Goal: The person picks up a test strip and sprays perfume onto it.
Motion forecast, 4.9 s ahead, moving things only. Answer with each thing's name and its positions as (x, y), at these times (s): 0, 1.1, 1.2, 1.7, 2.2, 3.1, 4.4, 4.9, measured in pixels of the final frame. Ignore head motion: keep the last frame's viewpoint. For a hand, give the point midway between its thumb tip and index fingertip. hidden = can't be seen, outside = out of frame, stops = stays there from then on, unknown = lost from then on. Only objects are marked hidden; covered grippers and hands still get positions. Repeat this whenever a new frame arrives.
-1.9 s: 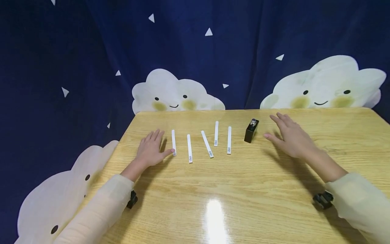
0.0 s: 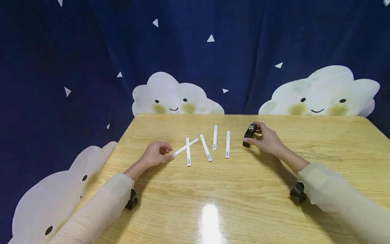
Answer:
black perfume bottle: (249, 136) (252, 137) (253, 137) (259, 137) (257, 141) (245, 150) (240, 139) (243, 139)
white paper test strip: (185, 147) (182, 145) (184, 145) (182, 139) (182, 135) (193, 131) (208, 130) (211, 132)
left hand: (175, 154) (173, 155) (174, 154) (172, 149) (175, 147) (186, 146) (204, 149) (205, 151)
right hand: (251, 130) (254, 132) (254, 133) (259, 132) (257, 135) (241, 142) (233, 132) (235, 132)

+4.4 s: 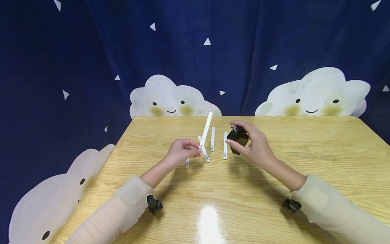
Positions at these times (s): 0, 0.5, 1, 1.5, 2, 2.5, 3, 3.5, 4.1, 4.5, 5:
black perfume bottle: (238, 139) (240, 139) (244, 140) (249, 140) (253, 140) (256, 143) (258, 145) (258, 146) stops
white paper test strip: (206, 131) (209, 133) (208, 134) (206, 135) (201, 135) (189, 136) (175, 137) (168, 139) (167, 144) (167, 144) (167, 140)
left hand: (202, 150) (204, 152) (203, 153) (202, 154) (197, 155) (186, 154) (175, 152) (169, 150) (165, 151) (167, 150) (185, 157)
right hand: (231, 133) (233, 133) (238, 132) (243, 133) (249, 133) (254, 137) (258, 139) (257, 141) (255, 141) stops

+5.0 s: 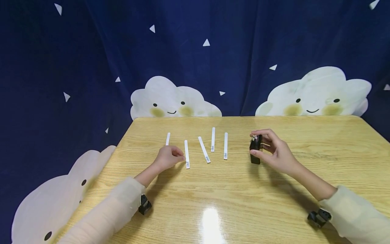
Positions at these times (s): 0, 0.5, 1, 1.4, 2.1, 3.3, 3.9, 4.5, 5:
black perfume bottle: (255, 148) (256, 148) (258, 149) (259, 150) (258, 151) (256, 152) (250, 150) (243, 146) (237, 143)
white paper test strip: (187, 155) (187, 153) (182, 150) (189, 149) (185, 147) (186, 145) (183, 143) (191, 144) (198, 144)
left hand: (185, 157) (188, 159) (181, 157) (180, 156) (179, 157) (180, 154) (181, 154) (189, 155) (196, 156)
right hand: (254, 143) (255, 143) (257, 143) (257, 145) (257, 146) (254, 148) (247, 146) (237, 141) (231, 138)

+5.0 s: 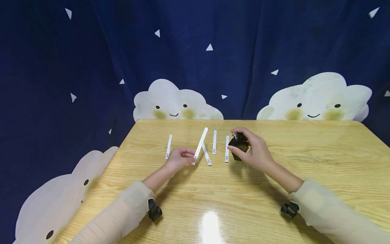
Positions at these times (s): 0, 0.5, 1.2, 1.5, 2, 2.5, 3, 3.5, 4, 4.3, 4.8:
black perfume bottle: (238, 146) (237, 145) (240, 145) (243, 144) (251, 143) (254, 144) (255, 145) (258, 146) (264, 148) stops
white paper test strip: (200, 146) (200, 142) (201, 143) (199, 142) (189, 141) (183, 142) (183, 145) (187, 142) stops
white paper test strip: (206, 154) (206, 154) (206, 154) (206, 154) (206, 154) (206, 154) (206, 154) (206, 154) (206, 154) (205, 152) (197, 150)
left hand: (197, 158) (200, 154) (201, 154) (199, 154) (189, 152) (183, 150) (180, 150) (192, 150) (206, 153) (206, 155) (198, 154)
right hand: (232, 140) (231, 139) (234, 138) (238, 137) (248, 136) (252, 137) (253, 138) (256, 139) (260, 142) stops

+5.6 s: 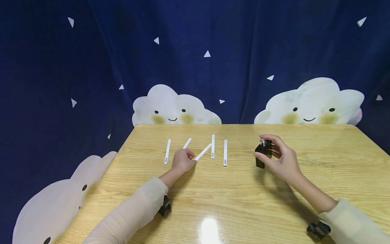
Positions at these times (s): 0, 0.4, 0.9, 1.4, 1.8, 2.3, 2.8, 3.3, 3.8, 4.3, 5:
black perfume bottle: (263, 152) (263, 152) (264, 153) (261, 153) (254, 152) (248, 150) (239, 147) (235, 149) (238, 149) (242, 148) (256, 149)
white paper test strip: (203, 152) (199, 151) (203, 151) (200, 148) (201, 150) (205, 152) (204, 150) (203, 149) (204, 149) (202, 150) (195, 147)
right hand: (260, 146) (260, 147) (261, 147) (258, 147) (250, 146) (243, 144) (232, 142) (228, 143) (232, 144) (236, 141) (250, 142)

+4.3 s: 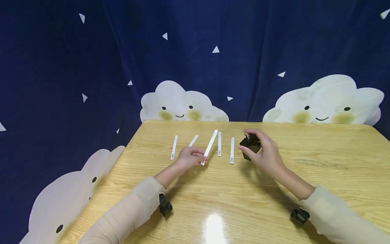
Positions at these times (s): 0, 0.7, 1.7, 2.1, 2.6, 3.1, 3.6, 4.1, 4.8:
black perfume bottle: (250, 146) (264, 148) (272, 150) (272, 150) (273, 151) (280, 153) stops
white paper test strip: (209, 147) (202, 144) (202, 144) (201, 147) (203, 140) stops
left hand: (208, 156) (203, 153) (202, 151) (200, 151) (204, 150) (217, 148) (222, 150) (218, 152) (217, 153)
right hand: (244, 140) (259, 141) (267, 143) (267, 143) (267, 144) (274, 146) stops

